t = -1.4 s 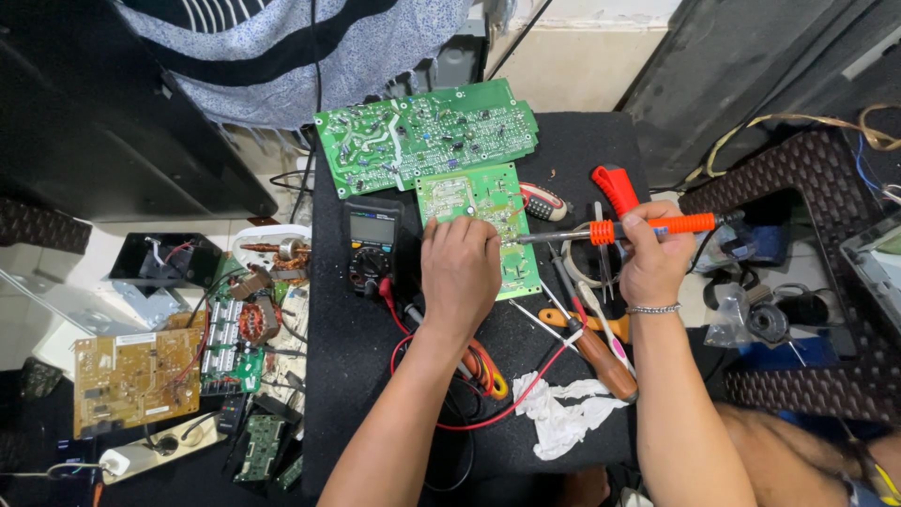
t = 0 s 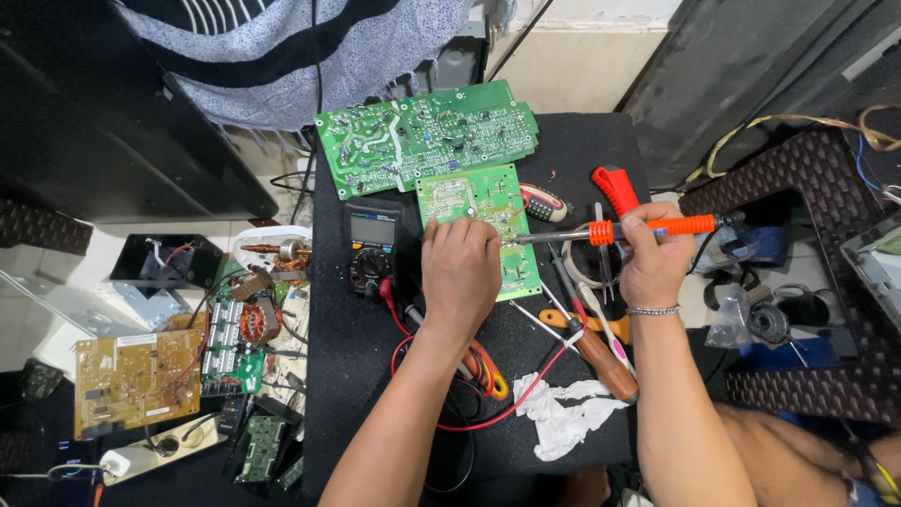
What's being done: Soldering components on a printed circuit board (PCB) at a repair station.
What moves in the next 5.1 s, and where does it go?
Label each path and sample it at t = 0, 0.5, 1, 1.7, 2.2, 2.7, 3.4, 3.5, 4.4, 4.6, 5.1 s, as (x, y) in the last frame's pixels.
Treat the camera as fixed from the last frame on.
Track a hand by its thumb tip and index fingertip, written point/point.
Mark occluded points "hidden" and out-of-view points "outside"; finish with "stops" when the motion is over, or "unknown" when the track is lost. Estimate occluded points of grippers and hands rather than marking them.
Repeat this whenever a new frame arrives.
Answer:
orange soldering iron: (619, 231) (621, 229) (623, 228) (628, 227) (795, 238) (760, 305) (649, 240) (620, 226) stops
left hand: (498, 237)/(491, 239) (498, 237)/(492, 238) (497, 236)/(491, 237) (498, 236)/(491, 238) (482, 239)/(474, 240) stops
right hand: (626, 217)/(631, 217) (627, 216)/(631, 216) (630, 216)/(634, 215) (640, 213)/(643, 216) (844, 234)/(820, 250) (785, 301)/(777, 313) (669, 231)/(666, 230) (632, 215)/(628, 216) (624, 208)/(617, 211) stops

